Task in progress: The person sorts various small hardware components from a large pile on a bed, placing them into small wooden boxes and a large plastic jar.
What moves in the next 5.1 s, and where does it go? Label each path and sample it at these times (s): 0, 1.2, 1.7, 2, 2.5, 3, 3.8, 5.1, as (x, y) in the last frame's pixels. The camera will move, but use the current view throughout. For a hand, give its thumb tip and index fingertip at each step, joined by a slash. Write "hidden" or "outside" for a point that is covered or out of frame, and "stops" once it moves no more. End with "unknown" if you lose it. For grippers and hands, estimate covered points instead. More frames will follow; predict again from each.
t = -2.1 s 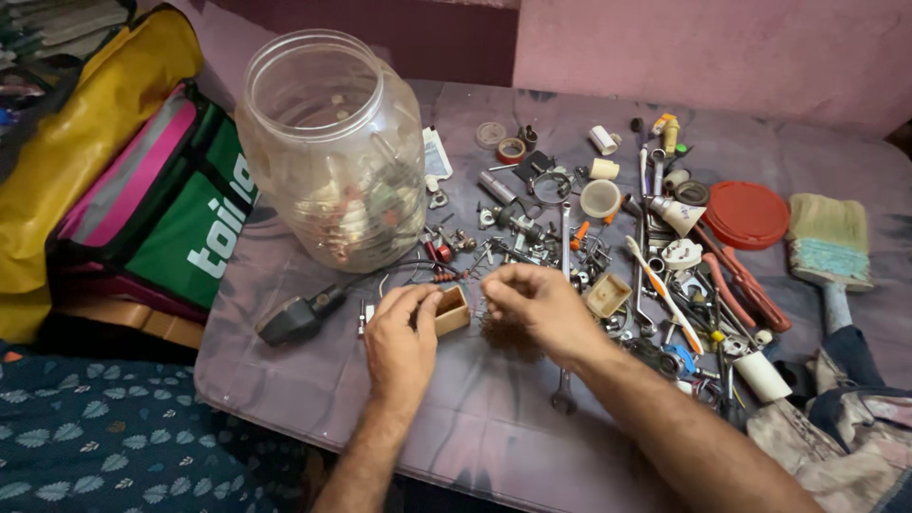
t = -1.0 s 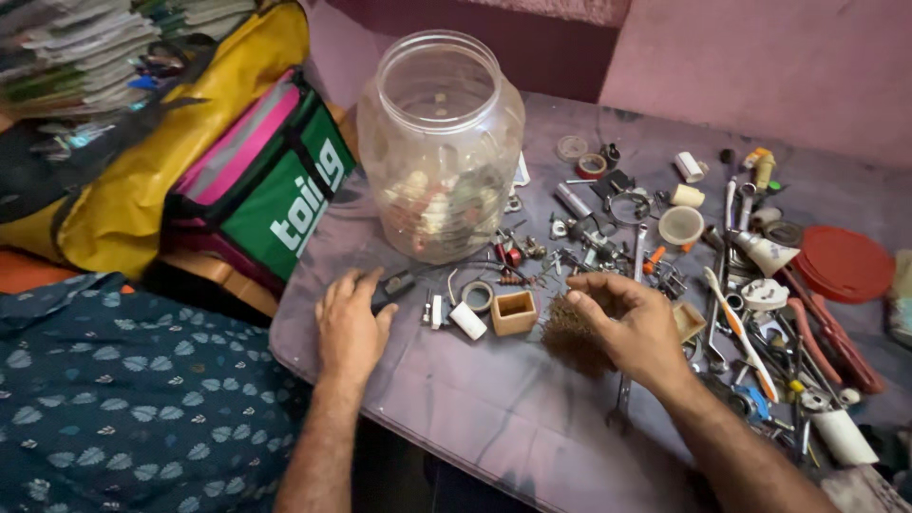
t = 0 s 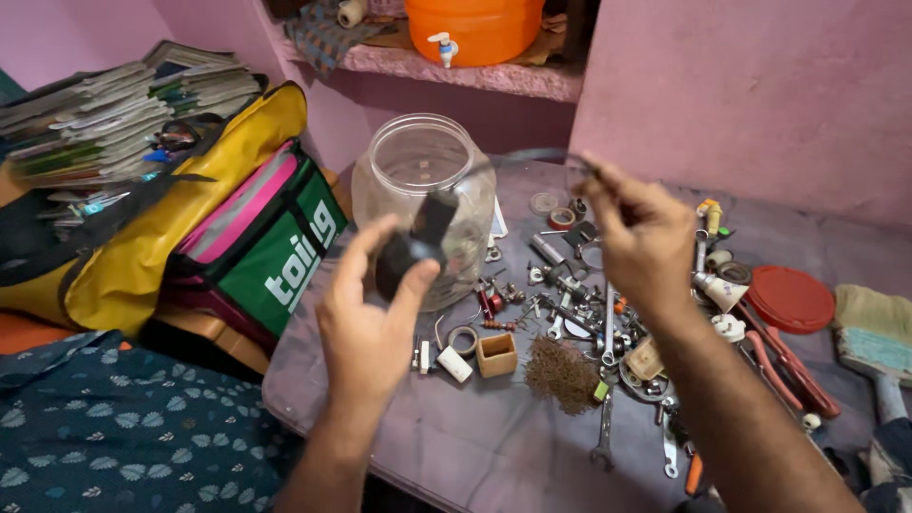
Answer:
black plug with short cable: (418, 248) (394, 147) (392, 144) (391, 149) (393, 153) (423, 171) stops
left hand: (434, 267)/(391, 223) (420, 156)/(387, 126) (411, 151)/(390, 131) (411, 152)/(391, 130) (408, 153)/(392, 135) (407, 154)/(397, 136) (566, 408)/(559, 375) (560, 392)/(563, 381)
right hand: (589, 190)/(584, 159) (470, 150)/(468, 134) (471, 145)/(471, 131) (472, 150)/(476, 136) (483, 178)/(474, 132) (544, 200)/(550, 153) (579, 402)/(580, 373) (591, 379)/(592, 365)

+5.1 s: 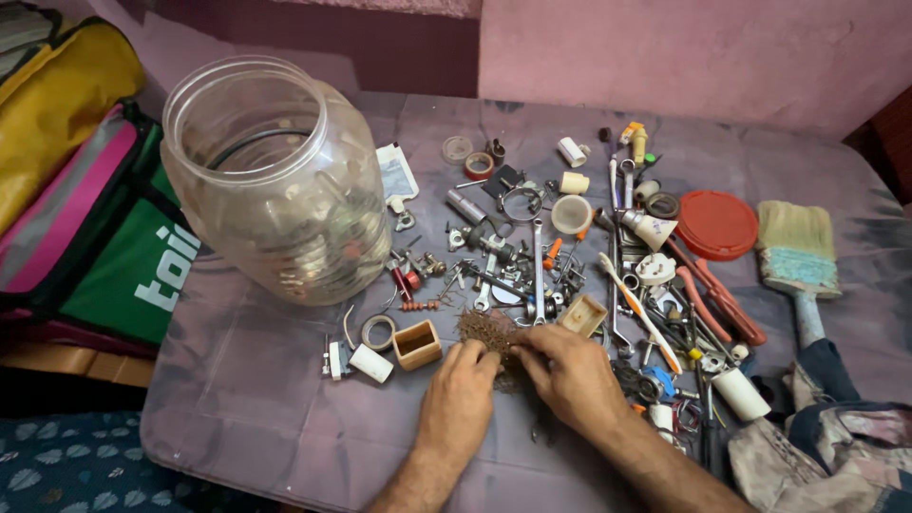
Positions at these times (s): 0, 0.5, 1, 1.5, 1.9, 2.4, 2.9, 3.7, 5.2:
left hand: (490, 371)/(493, 357) (499, 357)/(495, 348) (498, 352)/(493, 343) (499, 352)/(495, 344) (468, 339)/(464, 331) (404, 353)/(406, 336) (405, 362)/(419, 326) (427, 363)/(395, 326) (433, 357)/(406, 326)
right hand: (520, 355)/(519, 339) (522, 348)/(525, 333) (525, 341)/(527, 329) (527, 344)/(529, 330) (534, 340)/(538, 328) (534, 339)/(537, 327) (537, 340)/(538, 328) (418, 347)/(409, 336) (494, 368)/(494, 339)

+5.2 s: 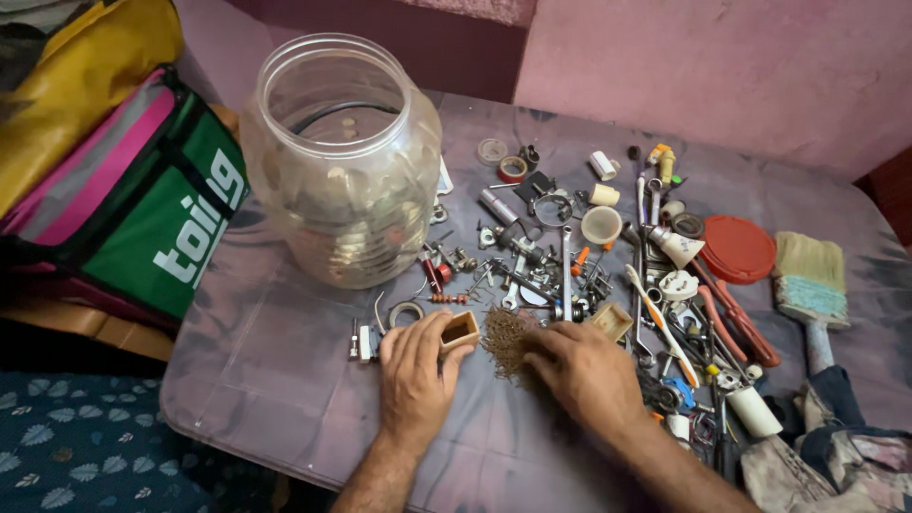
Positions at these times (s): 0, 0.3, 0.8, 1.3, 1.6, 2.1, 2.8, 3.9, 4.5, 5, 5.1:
left hand: (468, 347)/(446, 314) (484, 361)/(462, 326) (497, 372)/(503, 342) (499, 368)/(506, 348) (503, 365)/(508, 348) (512, 351)/(509, 341) (521, 344)/(516, 337) (456, 332)/(459, 313) (492, 356)/(493, 336) (520, 369)/(519, 345) (524, 369)/(518, 353)
right hand: (527, 363)/(528, 335) (528, 367)/(530, 340) (533, 368)/(533, 342) (534, 371)/(534, 347) (536, 367)/(535, 348) (535, 361)/(537, 350) (534, 359)/(536, 345) (542, 353)/(540, 343) (533, 362)/(532, 341) (550, 352)/(546, 334) (549, 356)/(543, 336)

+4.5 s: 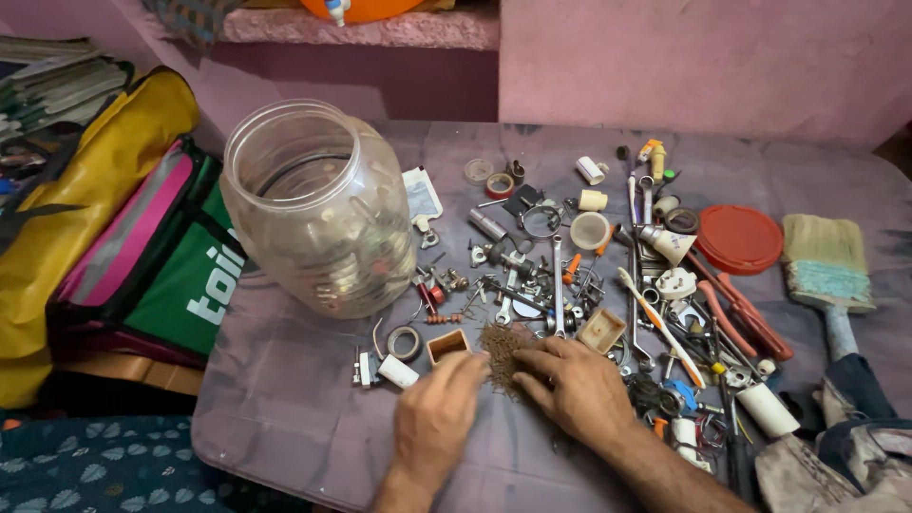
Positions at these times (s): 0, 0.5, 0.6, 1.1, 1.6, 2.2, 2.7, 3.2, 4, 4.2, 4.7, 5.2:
small deep wooden box: (447, 349) (447, 349) (447, 349) (447, 349) (447, 349) (447, 349) (447, 349) (447, 349) (457, 356) (466, 361) (456, 365) (453, 352)
left hand: (477, 374)/(476, 354) (512, 383)/(511, 360) (517, 383)/(510, 367) (513, 381)/(511, 363) (516, 375)/(511, 367) (512, 366)/(507, 362) (487, 360)/(487, 354) (439, 349)/(436, 340) (464, 372)/(436, 332) (470, 380)/(443, 337) (469, 381)/(440, 339) (466, 370)/(432, 333)
right hand: (522, 376)/(520, 354) (538, 365)/(533, 346) (537, 368)/(531, 349) (529, 384)/(526, 359) (532, 376)/(531, 362) (533, 366)/(532, 360) (539, 359)/(539, 350) (539, 359)/(538, 350) (544, 347)/(539, 346) (511, 348)/(505, 345) (474, 359)/(466, 342) (525, 387)/(519, 364)

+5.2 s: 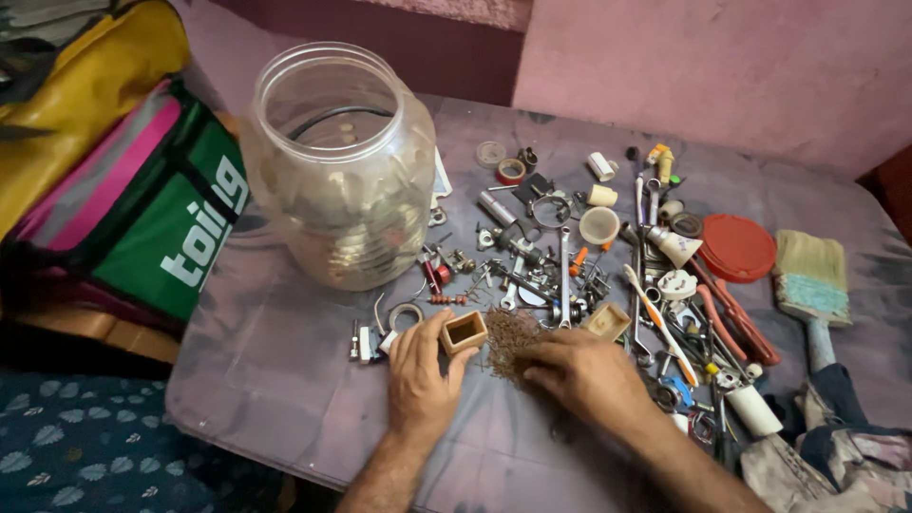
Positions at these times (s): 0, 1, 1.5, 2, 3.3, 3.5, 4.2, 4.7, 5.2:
small deep wooden box: (465, 333) (469, 337) (475, 340) (474, 348) (467, 334) (469, 335) (472, 335) (471, 339) (479, 345)
right hand: (533, 374)/(529, 351) (520, 377)/(523, 364) (532, 336)/(531, 337) (493, 340)/(489, 334) (535, 408)/(532, 393) (530, 383)/(531, 356) (526, 386)/(524, 370) (529, 371)/(529, 358) (525, 335)/(515, 334)

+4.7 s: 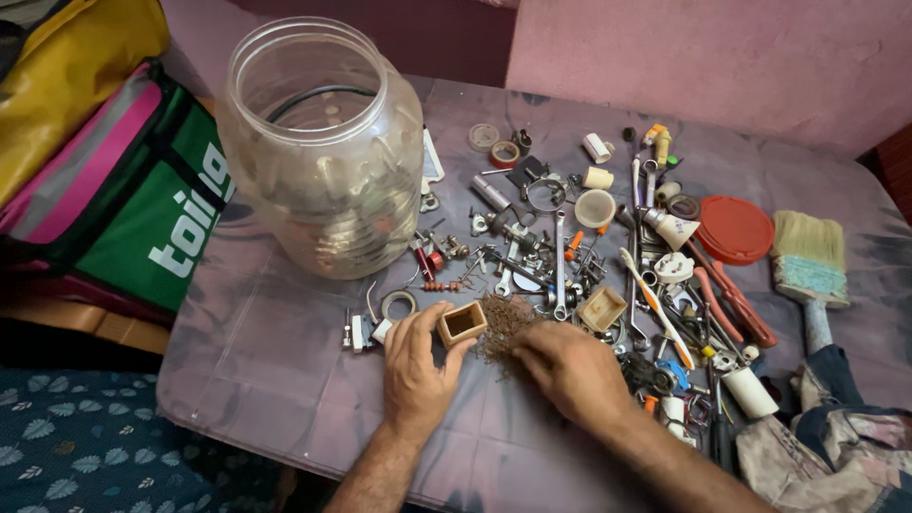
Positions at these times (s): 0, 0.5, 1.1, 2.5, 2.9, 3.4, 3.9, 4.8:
left hand: (470, 343)/(441, 303) (476, 351)/(446, 308) (476, 350)/(443, 306) (474, 345)/(441, 304) (478, 353)/(448, 310) (472, 346)/(435, 306) (514, 375)/(514, 344) (525, 361)/(519, 350)
right hand: (521, 357)/(521, 344) (517, 321)/(507, 319) (492, 319)/(483, 304) (527, 337)/(524, 334) (501, 320)/(498, 315) (518, 324)/(508, 307) (548, 347)/(544, 327) (555, 357)/(561, 339)

